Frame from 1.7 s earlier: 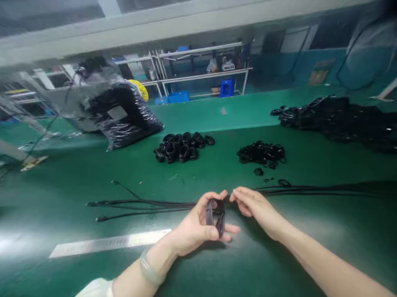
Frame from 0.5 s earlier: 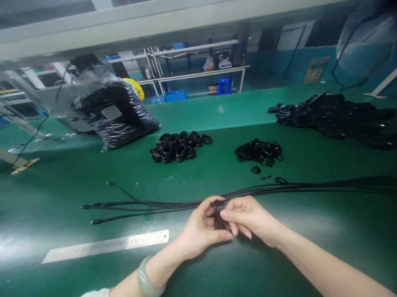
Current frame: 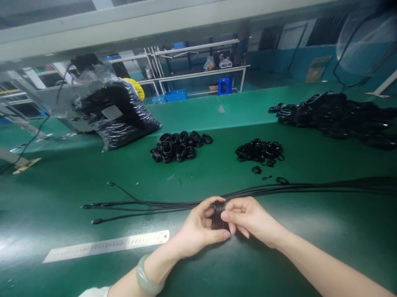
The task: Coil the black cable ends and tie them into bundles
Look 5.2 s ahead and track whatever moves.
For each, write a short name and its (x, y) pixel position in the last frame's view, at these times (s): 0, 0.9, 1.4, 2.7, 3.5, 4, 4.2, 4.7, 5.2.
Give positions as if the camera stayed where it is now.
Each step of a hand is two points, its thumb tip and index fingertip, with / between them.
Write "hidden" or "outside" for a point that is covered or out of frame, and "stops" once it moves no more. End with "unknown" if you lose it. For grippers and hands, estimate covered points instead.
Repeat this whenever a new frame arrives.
coiled black cable: (218, 214) (224, 222) (226, 217) (216, 218) (224, 224) (228, 213) (228, 216) (217, 210) (216, 211)
left hand: (233, 238)/(225, 202) (236, 247)/(229, 209) (219, 207)/(231, 214) (217, 234)/(219, 201) (239, 249)/(231, 233) (220, 214)/(227, 204) (221, 215)/(228, 207) (230, 224)/(222, 194) (232, 229)/(221, 203)
right hand: (219, 212)/(227, 222) (232, 211)/(213, 198) (233, 204)/(219, 201) (227, 205)/(230, 215) (228, 210)/(214, 206) (229, 200)/(217, 192) (229, 200)/(216, 194) (225, 203)/(223, 206) (220, 213)/(225, 221)

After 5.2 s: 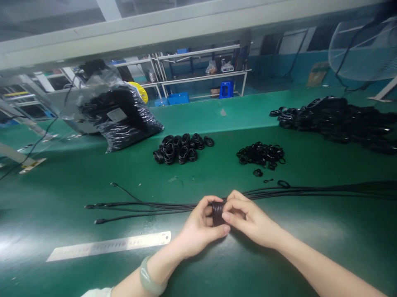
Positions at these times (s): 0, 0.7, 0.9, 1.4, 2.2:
coiled black cable: (218, 213) (212, 213) (168, 199) (55, 242) (117, 172)
black cable: hidden hidden hidden (241, 190) (225, 203)
left hand: (233, 231)/(222, 204) (217, 207)/(215, 194) (177, 196)/(176, 184) (60, 236)/(51, 236) (127, 166)/(123, 162)
right hand: (222, 214)/(226, 223) (232, 191)/(233, 196) (229, 200)/(226, 201) (243, 193)/(239, 192) (229, 208)/(224, 206)

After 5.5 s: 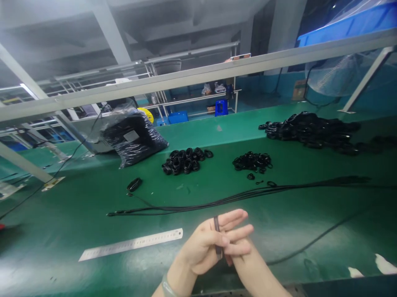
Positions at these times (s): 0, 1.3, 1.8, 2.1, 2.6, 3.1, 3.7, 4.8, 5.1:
black cable: (218, 233) (211, 223) (206, 218) (202, 212) (210, 221) (203, 218) (206, 213) (202, 209) (211, 216)
left hand: (229, 248)/(240, 213) (221, 226)/(236, 211) (215, 211)/(223, 196) (211, 207)/(215, 193) (217, 209)/(229, 209) (211, 208)/(223, 201) (214, 207)/(221, 197) (204, 197)/(213, 187) (217, 209)/(222, 195)

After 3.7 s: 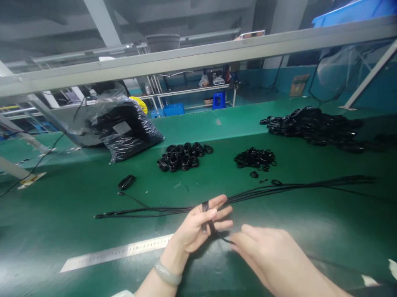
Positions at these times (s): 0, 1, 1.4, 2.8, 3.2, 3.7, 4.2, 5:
black cable: (208, 218) (204, 211) (214, 222) (215, 224) (215, 220) (216, 217) (218, 214) (216, 212)
left hand: (217, 210)/(225, 199) (206, 199)/(216, 187) (221, 213)/(226, 197) (229, 225)/(238, 221) (229, 220)/(236, 219) (208, 199)/(210, 208) (218, 202)/(224, 206) (220, 204)/(220, 207)
right hand: (236, 241)/(235, 249) (241, 245)/(228, 230) (248, 264)/(251, 277) (218, 224)/(229, 228) (213, 223)/(224, 228) (214, 209)/(223, 223) (213, 208)/(221, 227) (216, 208)/(225, 211)

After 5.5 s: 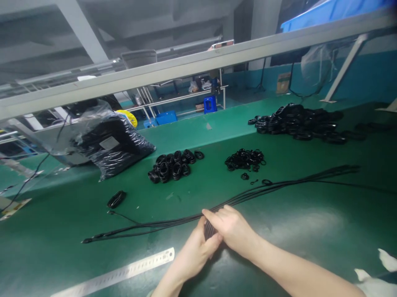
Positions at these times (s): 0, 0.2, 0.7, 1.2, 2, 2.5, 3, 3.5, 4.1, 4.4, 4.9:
black cable: (210, 229) (208, 231) (199, 223) (203, 224) (198, 220) (196, 219) (210, 228) (201, 221) (202, 222) (207, 225) (214, 227)
small black tie: hidden hidden hidden (247, 162) (210, 214) (209, 220) (206, 226) (202, 233) hidden hidden hidden
right hand: (215, 221)/(203, 212) (214, 221)/(203, 213) (229, 194)/(221, 183) (245, 160)/(245, 165) (209, 214)/(216, 218) (216, 222)/(214, 227) (216, 235)/(210, 224) (207, 241)/(209, 247) (213, 217)/(211, 218) (216, 221)/(203, 213) (219, 210)/(209, 206)

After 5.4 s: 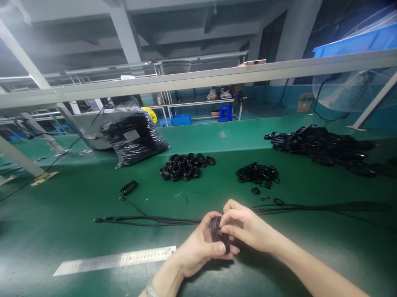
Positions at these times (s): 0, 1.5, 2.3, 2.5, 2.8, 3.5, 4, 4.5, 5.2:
black cable: (219, 234) (223, 230) (221, 234) (219, 233) (220, 235) (224, 229) (233, 245) (231, 243) (228, 246)
left hand: (226, 249)/(222, 220) (216, 226)/(229, 223) (225, 249)/(224, 215) (225, 247)/(221, 216) (228, 256)/(222, 217) (224, 239)/(220, 233) (228, 238)/(229, 263) (226, 235)/(218, 256) (229, 266)/(230, 239)
right hand: (223, 227)/(224, 232) (228, 217)/(217, 212) (219, 227)/(222, 233) (220, 229)/(224, 236) (226, 219)/(231, 224) (231, 232)/(229, 225) (243, 247)/(245, 262) (233, 237)/(246, 260) (230, 230)/(234, 240)

